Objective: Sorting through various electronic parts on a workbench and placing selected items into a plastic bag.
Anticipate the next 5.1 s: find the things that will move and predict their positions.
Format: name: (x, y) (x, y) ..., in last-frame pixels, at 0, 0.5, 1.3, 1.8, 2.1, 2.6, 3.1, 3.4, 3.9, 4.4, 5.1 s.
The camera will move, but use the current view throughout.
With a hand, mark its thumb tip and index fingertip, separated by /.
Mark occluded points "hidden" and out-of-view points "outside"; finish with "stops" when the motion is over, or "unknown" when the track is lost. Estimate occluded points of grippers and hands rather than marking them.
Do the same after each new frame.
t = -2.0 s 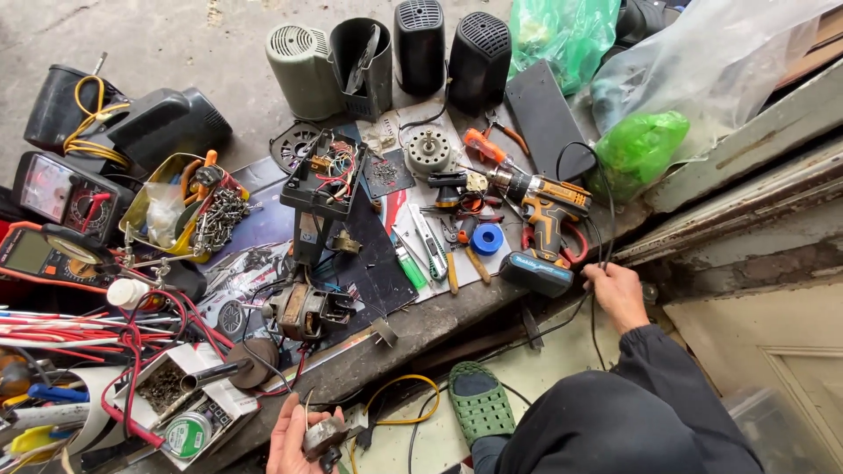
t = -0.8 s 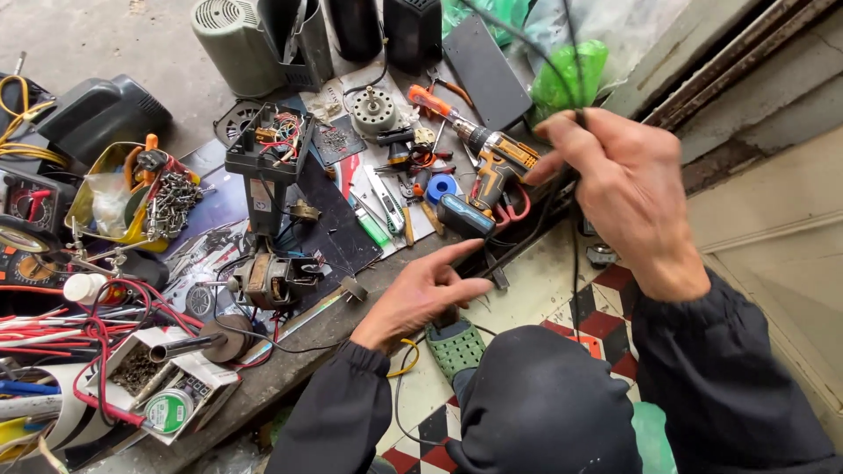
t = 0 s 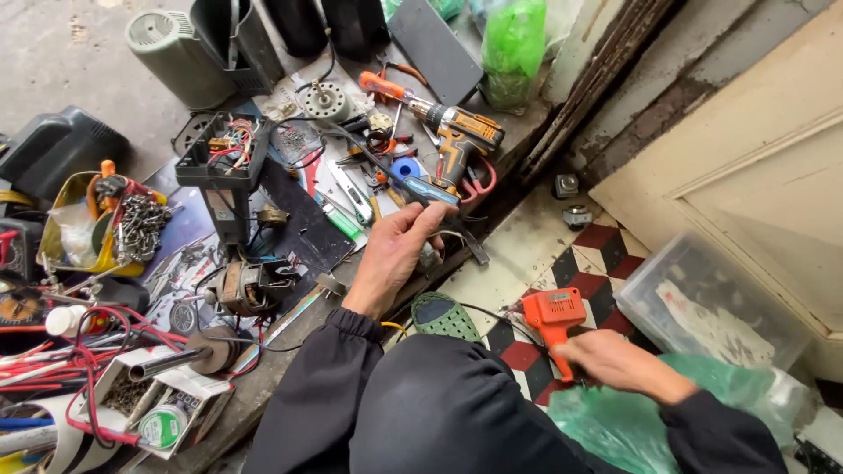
small metal motor part with wire leads: (428, 257) (356, 200) (318, 307) (315, 306) (314, 306) (265, 391) (277, 380) (275, 378) (300, 388) (297, 381) (270, 381)
black test cable with red and black alligator clips: (474, 311) (399, 90) (403, 128) (320, 158) (286, 157) (338, 159) (361, 146) (360, 149) (358, 150) (347, 156) (346, 154)
left hand: (442, 204)/(454, 213) (351, 115)/(403, 107) (264, 258)/(311, 232) (318, 275)/(344, 295) (305, 316)/(319, 304) (235, 353)/(244, 327) (273, 338)/(272, 320) (291, 339)/(290, 327) (275, 340)/(284, 325) (277, 339)/(280, 322) (274, 340)/(275, 328)
right hand: (559, 339)/(574, 364) (449, 258)/(428, 221) (373, 151)/(370, 199) (315, 265)/(328, 228) (288, 266)/(291, 268) (304, 309)/(302, 298) (309, 307)/(305, 303) (311, 300)/(305, 298) (308, 326)/(308, 314) (305, 318)/(303, 311) (308, 314)/(307, 309)

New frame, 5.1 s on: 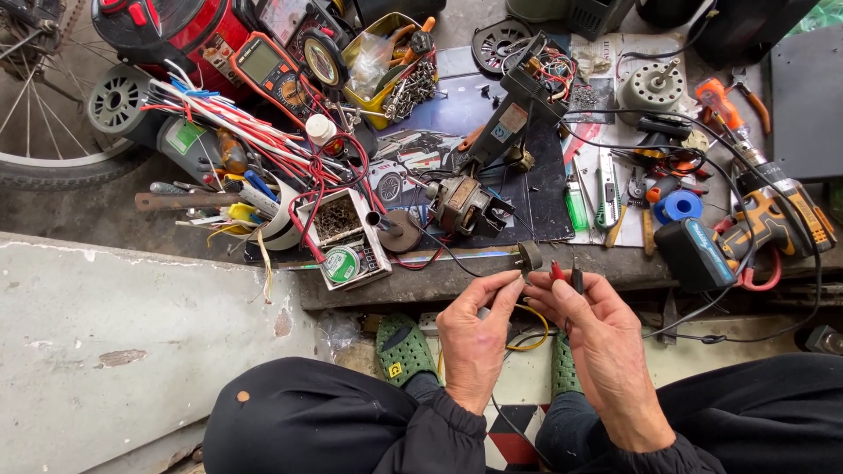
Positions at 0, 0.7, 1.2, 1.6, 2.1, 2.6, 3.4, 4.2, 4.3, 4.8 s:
small metal motor part with wire leads: (486, 315) (505, 333) (509, 338) (516, 342) (517, 343) (516, 337) (509, 324) (512, 327) (512, 327) (507, 320)
left hand: (517, 286)/(519, 275) (513, 283)/(513, 283) (516, 287)/(520, 274) (522, 290)/(531, 275) (522, 289)/(531, 277) (516, 286)/(523, 277) (511, 283)/(506, 262) (519, 287)/(513, 263) (519, 286)/(513, 263) (510, 281)/(503, 262)
right hand: (559, 287)/(551, 278) (552, 296)/(550, 287) (550, 299)/(545, 293) (546, 300)/(542, 295) (544, 300)/(542, 297) (560, 289)/(554, 275) (539, 310)/(523, 293) (532, 313)/(526, 301) (532, 312)/(527, 300) (534, 312)/(534, 303)

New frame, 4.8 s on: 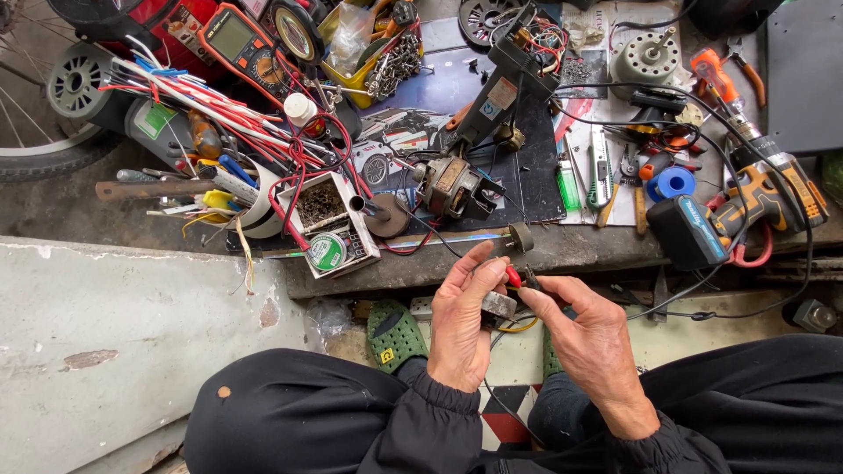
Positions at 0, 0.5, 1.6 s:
small metal motor part with wire leads: (498, 305) (504, 309) (563, 191)
black test cable with red and black alligator clips: (760, 155) (754, 154) (810, 129)
left hand: (501, 265)/(493, 245) (507, 269)/(499, 248) (581, 206)/(569, 163)
right hand: (525, 296)/(525, 287) (523, 296)/(522, 286) outside

